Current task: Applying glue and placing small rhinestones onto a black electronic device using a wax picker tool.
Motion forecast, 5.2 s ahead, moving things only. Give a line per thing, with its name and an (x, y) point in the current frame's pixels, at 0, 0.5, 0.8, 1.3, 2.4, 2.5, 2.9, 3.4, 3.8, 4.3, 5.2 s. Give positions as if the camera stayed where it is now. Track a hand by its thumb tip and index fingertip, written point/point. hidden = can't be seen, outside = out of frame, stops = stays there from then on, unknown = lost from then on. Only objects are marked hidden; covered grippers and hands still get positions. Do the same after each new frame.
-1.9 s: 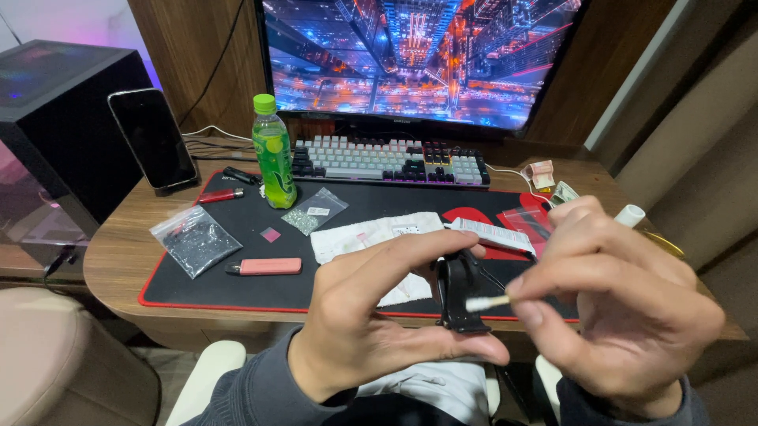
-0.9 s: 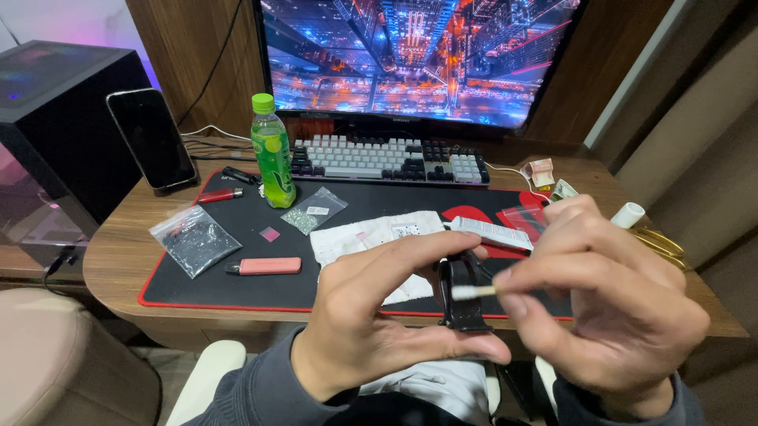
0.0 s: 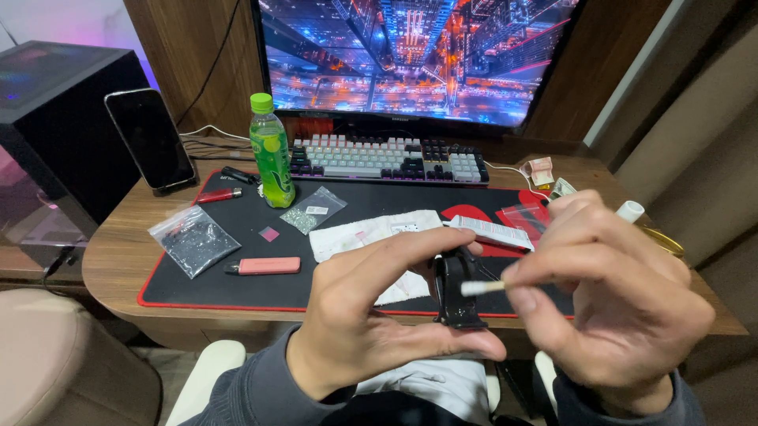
black curved plastic device: (456, 288) (457, 288) (451, 286) (423, 249) (380, 222) (378, 221) (374, 219) (381, 223) (381, 222) (384, 225) (374, 218)
cotton swab: (500, 285) (503, 271) (545, 215) hidden (444, 247) (444, 247) hidden hidden hidden hidden hidden
white wax picker pen with pink end: hidden hidden hidden hidden (396, 274) (396, 274) (425, 240) (457, 202) (436, 207) (435, 209) (429, 205)
left hand: (489, 363)/(464, 237) (493, 361)/(467, 239) (473, 366)/(466, 242) (443, 301)/(439, 216) (398, 265)/(396, 195) (397, 265)/(395, 193) (389, 260)/(390, 187) (397, 267)/(398, 193) (398, 266)/(397, 192) (402, 268)/(399, 196) (392, 260)/(390, 188)
right hand: (512, 280)/(519, 268) (512, 269)/(522, 256) (557, 208)/(560, 209) (459, 228)/(458, 231) (484, 241)/(479, 240) (468, 238)/(464, 239) (385, 280)/(406, 283) (429, 221)/(426, 223) (412, 225)/(416, 232) (411, 227)/(414, 233) (405, 224)/(410, 231)

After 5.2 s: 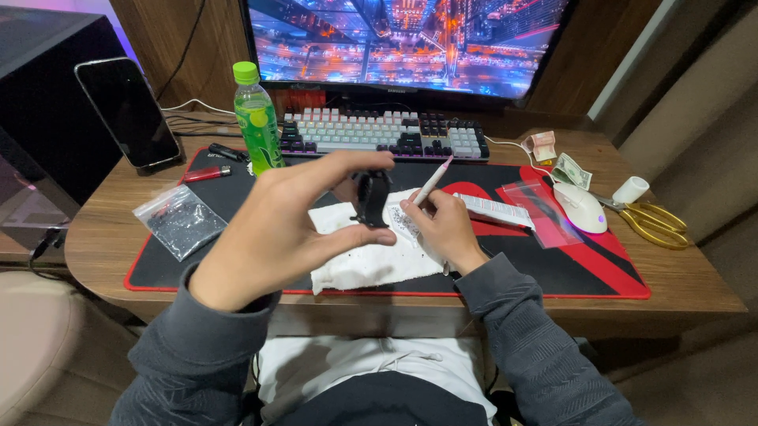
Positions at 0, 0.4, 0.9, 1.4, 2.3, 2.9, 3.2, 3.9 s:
black curved plastic device: (371, 199) (351, 185) (284, 143) (115, 96) (252, 133) (261, 137) (261, 137) (272, 142)
white wax picker pen with pink end: (430, 183) (426, 186) (432, 180) (404, 180) (435, 175) stops
left hand: (391, 244)/(388, 166) (376, 230)/(366, 152) (322, 191)/(297, 103) (177, 132)/(97, 52) (292, 171)/(258, 94) (298, 175)/(265, 100) (299, 178)/(266, 100) (309, 181)/(280, 109)
right hand: (403, 203)/(409, 209) (401, 205)/(406, 212) (404, 199)/(406, 200) (387, 197)/(389, 201) (416, 188)/(420, 195) stops

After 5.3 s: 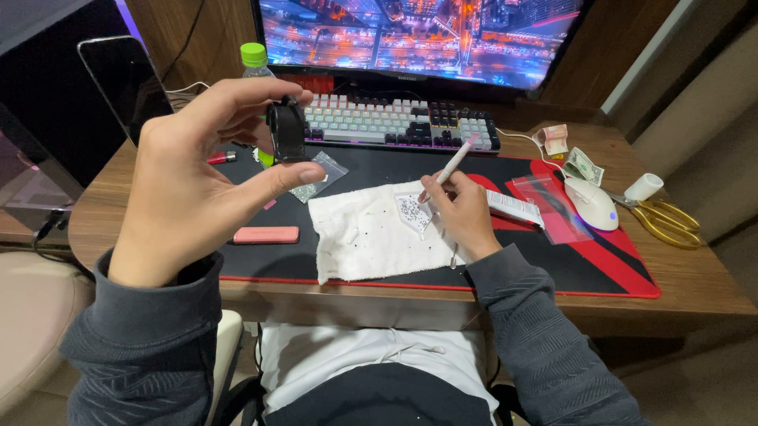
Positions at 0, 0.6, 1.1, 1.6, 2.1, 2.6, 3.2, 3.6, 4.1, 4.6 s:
black curved plastic device: (287, 130) (291, 133) (292, 132) (310, 142) (310, 142) (313, 146) (317, 146) stops
white wax picker pen with pink end: (448, 169) (446, 171) (442, 170) (448, 172) (417, 199) (426, 192) (423, 187) (426, 195) (424, 184) (422, 198)
left hand: (323, 171)/(296, 93) (328, 174)/(306, 98) (328, 175)/(307, 97) (339, 182)/(324, 109) (338, 180)/(323, 107) (342, 184)/(328, 111) (346, 187)/(332, 116) (344, 186)/(330, 116) (346, 185)/(332, 114) (348, 189)/(337, 117)
right hand: (424, 180)/(426, 184) (421, 182)/(422, 184) (417, 185)/(419, 190) (424, 183)/(423, 186) (392, 218)/(397, 227) (400, 210)/(400, 217) (400, 208)/(401, 224) (404, 203)/(399, 217) (405, 205)/(398, 216) (398, 210)/(398, 229)

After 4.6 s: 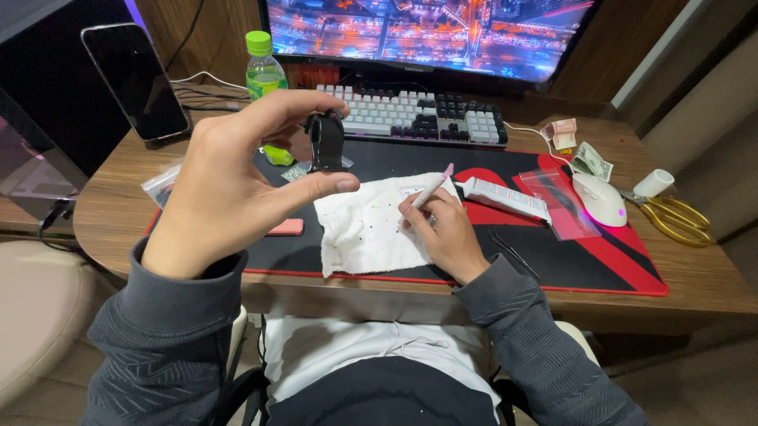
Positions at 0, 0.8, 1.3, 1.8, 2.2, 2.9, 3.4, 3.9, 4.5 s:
black curved plastic device: (326, 142) (331, 145) (333, 147) (335, 149) (334, 149) (336, 150) (336, 150) (400, 184) (461, 241)
white wax picker pen with pink end: (428, 193) (426, 198) (431, 196) (425, 198) (423, 199) (424, 198) (425, 198) (589, 141) (664, 258)
left hand: (354, 183)/(344, 110) (358, 188)/(347, 114) (359, 188)/(348, 118) (359, 191)/(351, 122) (360, 192)/(352, 120) (364, 193)/(351, 125) (365, 193)/(352, 125) (428, 232)/(418, 152) (492, 307)/(473, 198)
right hand: (403, 205)/(402, 223) (401, 208)/(400, 230) (411, 199)/(406, 226) (402, 211)/(402, 218) (400, 211)/(400, 216) (401, 209)/(402, 221) (402, 208)/(402, 219) (545, 144)/(510, 158) (565, 260)/(519, 239)

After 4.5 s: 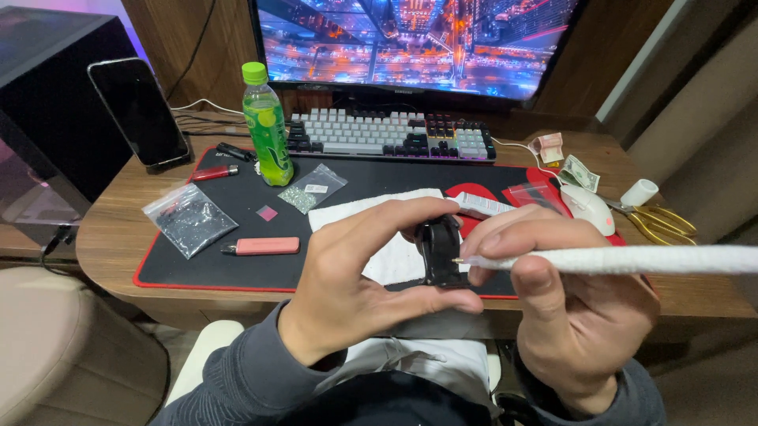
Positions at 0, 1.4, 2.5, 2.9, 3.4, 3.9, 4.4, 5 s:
white wax picker pen with pink end: (616, 259) (604, 289) (604, 288) (603, 289) (601, 289) (601, 291) (600, 290) (620, 260)
left hand: (471, 312)/(449, 211) (470, 307)/(455, 212) (457, 298)/(453, 213) (457, 296)/(453, 211) (467, 300)/(453, 211) (468, 298)/(453, 212) (472, 299)/(452, 209) (470, 323)/(454, 213)
right hand: (529, 264)/(493, 248) (507, 277)/(487, 250) (503, 273)/(484, 247) (502, 272)/(483, 246) (507, 274)/(486, 246) (501, 272)/(484, 248) (499, 274)/(484, 247) (555, 255)/(516, 245)

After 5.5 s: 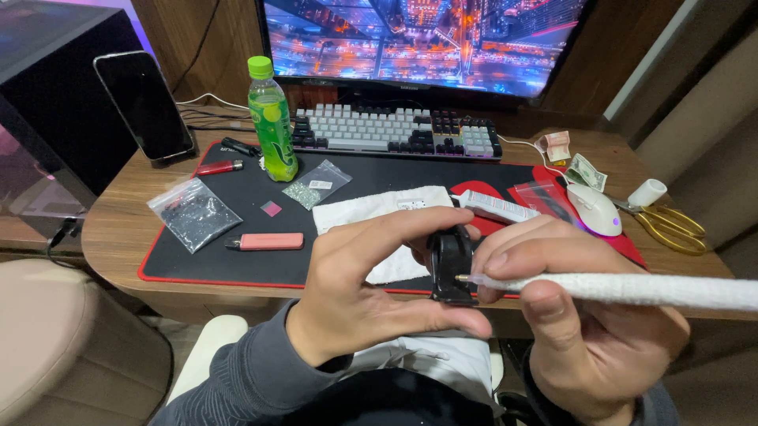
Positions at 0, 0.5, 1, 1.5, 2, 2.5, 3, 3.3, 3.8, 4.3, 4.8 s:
black curved plastic device: (452, 265) (454, 275) (451, 278) (367, 166) (295, 223) (333, 249) (354, 246) (342, 246) (350, 187) (357, 179) (363, 187)
white wax picker pen with pink end: (622, 288) (612, 310) (598, 320) (529, 152) (404, 247) (367, 242) (367, 242) (367, 242) (367, 242) (367, 242) hidden
white cloth: (385, 211) (385, 211) (385, 211) (385, 211) (385, 211) (385, 211) (385, 211) (385, 211) (325, 247) (358, 245) (351, 246)
left hand: (480, 338)/(462, 218) (485, 348)/(466, 223) (472, 334)/(461, 223) (397, 193)/(365, 138) (318, 235)/(287, 196) (362, 270)/(325, 225) (305, 265)/(312, 252) (311, 271)/(323, 262) (321, 236)/(326, 257) (337, 215)/(330, 203) (350, 192)/(353, 189)
right hand: (538, 290)/(505, 265) (540, 315)/(502, 285) (542, 328)/(503, 287) (476, 170)/(471, 168) (405, 231)/(394, 230) (365, 264)/(332, 256) (364, 247)/(358, 240) (341, 251)/(344, 244) (348, 195)/(351, 190) (359, 183)/(354, 181) (358, 195)/(357, 174)

